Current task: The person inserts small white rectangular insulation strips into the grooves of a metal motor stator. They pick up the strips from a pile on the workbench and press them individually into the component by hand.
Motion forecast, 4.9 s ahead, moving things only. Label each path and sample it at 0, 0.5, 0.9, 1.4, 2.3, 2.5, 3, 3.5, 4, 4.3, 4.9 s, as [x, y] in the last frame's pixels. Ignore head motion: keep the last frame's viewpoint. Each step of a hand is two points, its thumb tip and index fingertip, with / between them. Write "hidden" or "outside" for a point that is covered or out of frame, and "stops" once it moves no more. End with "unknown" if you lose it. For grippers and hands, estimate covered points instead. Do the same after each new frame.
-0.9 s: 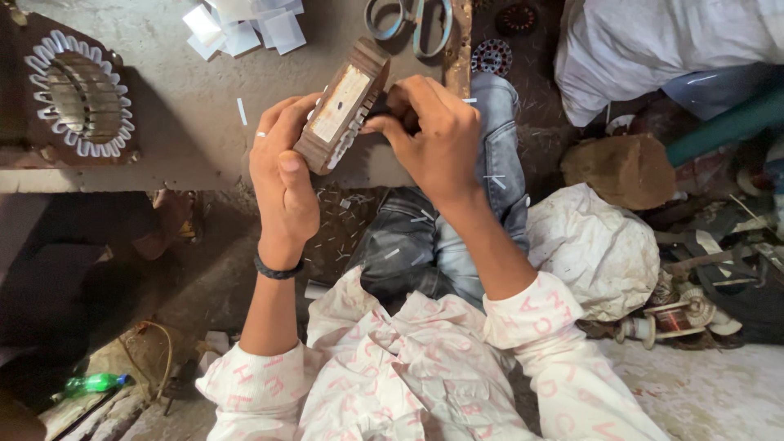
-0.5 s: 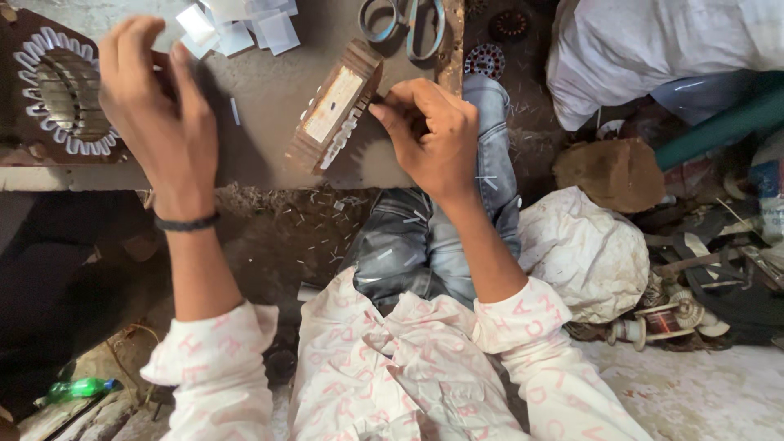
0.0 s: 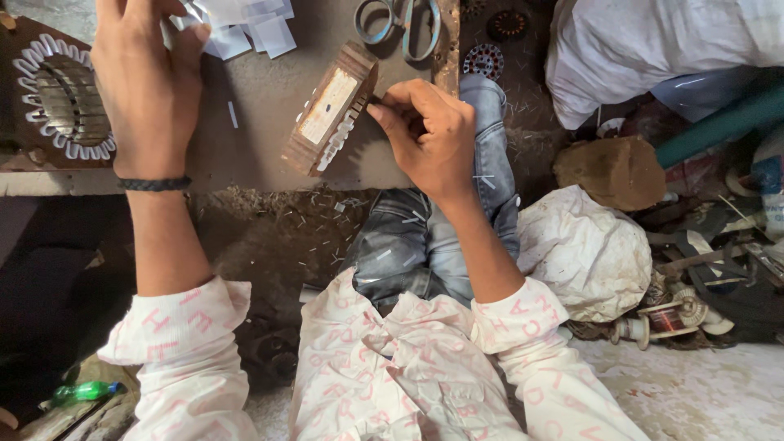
brown metal motor stator with pale label: [331, 109] [331, 109] [331, 109] [331, 109] [331, 109] [331, 109] [354, 76] [362, 66] [346, 92] [333, 107] [333, 107]
small white insulation strip: hidden [152, 9] [352, 209] [390, 200] [368, 197] [373, 130] [365, 100] hidden hidden hidden hidden
left hand: [196, 36]/[169, 10] [144, 10]/[148, 1] [344, 211]/[347, 203] [379, 214]/[377, 198] [334, 199]/[339, 196] [280, 165]/[285, 135] [325, 115]/[314, 122] [339, 98]/[321, 110] [311, 144]/[311, 119] [265, 79]/[271, 70] [288, 43]/[269, 16]
right hand: [373, 103]/[390, 104] [377, 102]/[393, 100] [369, 214]/[366, 189] [398, 195]/[401, 189] [391, 188]/[380, 181] [384, 133]/[388, 125] [377, 110]/[380, 99] [369, 92]/[402, 73] [370, 96]/[411, 68] [394, 88]/[413, 70] [398, 79]/[413, 71]

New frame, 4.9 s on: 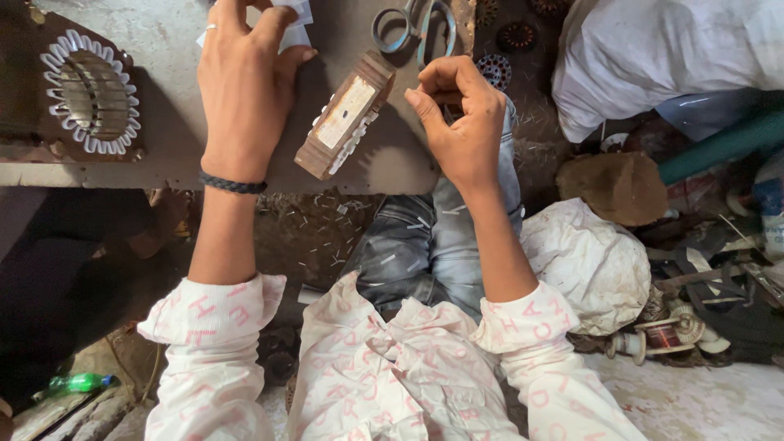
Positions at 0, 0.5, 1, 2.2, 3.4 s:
brown metal motor stator with pale label: [345, 116] [345, 116] [345, 116] [356, 93] [346, 112]
small white insulation strip: [294, 37] [227, 86] [394, 214] [368, 122] hidden
left hand: [304, 49]/[287, 21] [233, 92]/[222, 87] [387, 222]/[383, 212] [340, 132]/[327, 92] [301, 143]/[315, 104]
right hand: [411, 88]/[426, 80] [429, 97]/[440, 89] [398, 210]/[407, 192] [381, 126]/[383, 114] [368, 122]/[404, 99]

